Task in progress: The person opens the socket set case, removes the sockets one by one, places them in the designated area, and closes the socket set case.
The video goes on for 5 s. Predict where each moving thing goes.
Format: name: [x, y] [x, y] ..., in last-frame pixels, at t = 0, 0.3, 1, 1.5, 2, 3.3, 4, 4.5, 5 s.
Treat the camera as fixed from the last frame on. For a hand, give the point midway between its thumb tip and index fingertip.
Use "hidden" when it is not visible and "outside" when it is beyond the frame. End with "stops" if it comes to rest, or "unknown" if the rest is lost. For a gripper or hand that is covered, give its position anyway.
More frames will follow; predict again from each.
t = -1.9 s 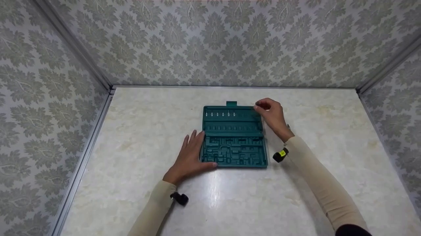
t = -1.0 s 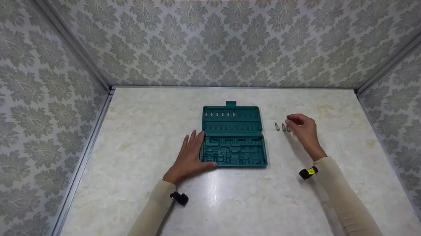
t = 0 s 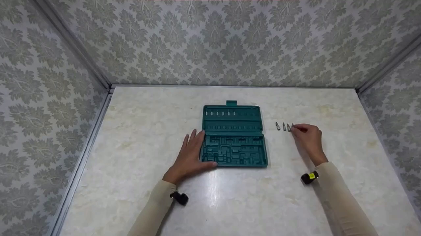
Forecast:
small silver bit socket: [234, 114] [234, 114] [234, 114] [234, 114] [234, 114] [234, 114] [235, 112] [240, 107] [262, 111]
right hand: [288, 126] [288, 126] [283, 119] [263, 117] [246, 116] [230, 112] [230, 112] [235, 109] [256, 112]

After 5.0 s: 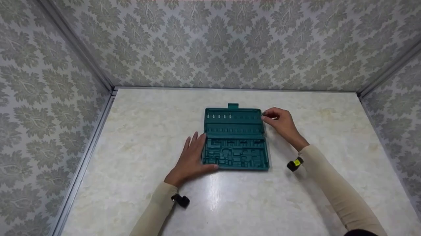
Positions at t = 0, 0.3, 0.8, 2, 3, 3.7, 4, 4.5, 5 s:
small silver bit socket: [263, 114] [275, 117] [291, 123] [299, 130] stops
right hand: [258, 115] [269, 117] [285, 124] [292, 130] [291, 123] [251, 117] [237, 117] [227, 115] [226, 115]

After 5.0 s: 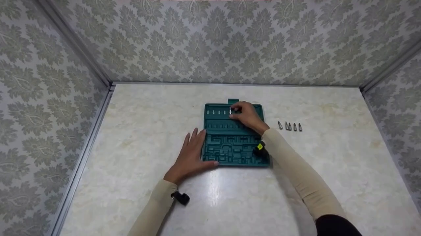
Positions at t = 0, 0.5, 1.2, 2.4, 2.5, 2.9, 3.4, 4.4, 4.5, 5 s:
small silver bit socket: [231, 111] [235, 102] [272, 104] [306, 126] stops
right hand: [226, 111] [230, 104] [267, 104] [300, 127] [300, 127] [299, 126] [298, 125] [269, 116] [262, 116] [237, 112]

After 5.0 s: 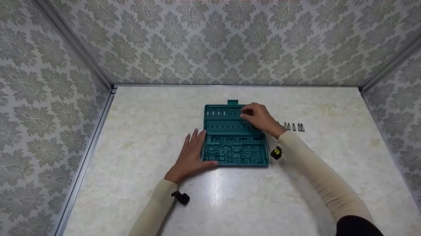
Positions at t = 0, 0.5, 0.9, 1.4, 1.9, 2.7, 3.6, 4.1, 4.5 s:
small silver bit socket: [224, 113] [224, 113] [224, 113] [224, 112] [225, 110] [260, 104] [307, 120] [308, 125] [306, 126]
right hand: [236, 112] [223, 112] [220, 112] [220, 111] [220, 111] [255, 105] [301, 120] [303, 125] [301, 126]

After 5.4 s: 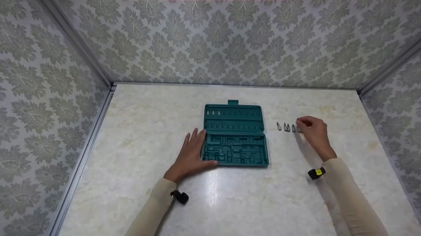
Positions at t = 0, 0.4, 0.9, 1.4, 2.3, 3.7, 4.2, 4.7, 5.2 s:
small silver bit socket: [219, 113] [219, 113] [219, 113] [219, 113] [219, 113] [238, 103] [268, 113] [274, 124] [275, 125]
right hand: [292, 119] [268, 118] [247, 116] [229, 113] [213, 111] [234, 103] [263, 113] [270, 125] [271, 125]

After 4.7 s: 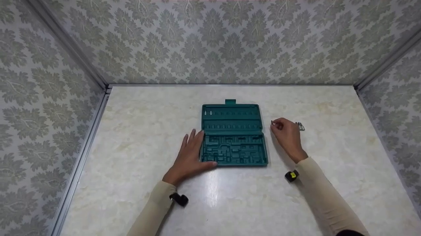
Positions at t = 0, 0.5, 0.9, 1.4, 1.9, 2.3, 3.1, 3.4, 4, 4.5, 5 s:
small silver bit socket: [210, 113] [210, 113] [210, 113] [210, 113] [210, 113] [210, 113] [210, 113] [211, 113] [211, 107] [222, 107] [247, 118]
right hand: [268, 123] [269, 123] [268, 122] [250, 119] [229, 119] [216, 116] [207, 112] [207, 111] [208, 107] [218, 109] [242, 119]

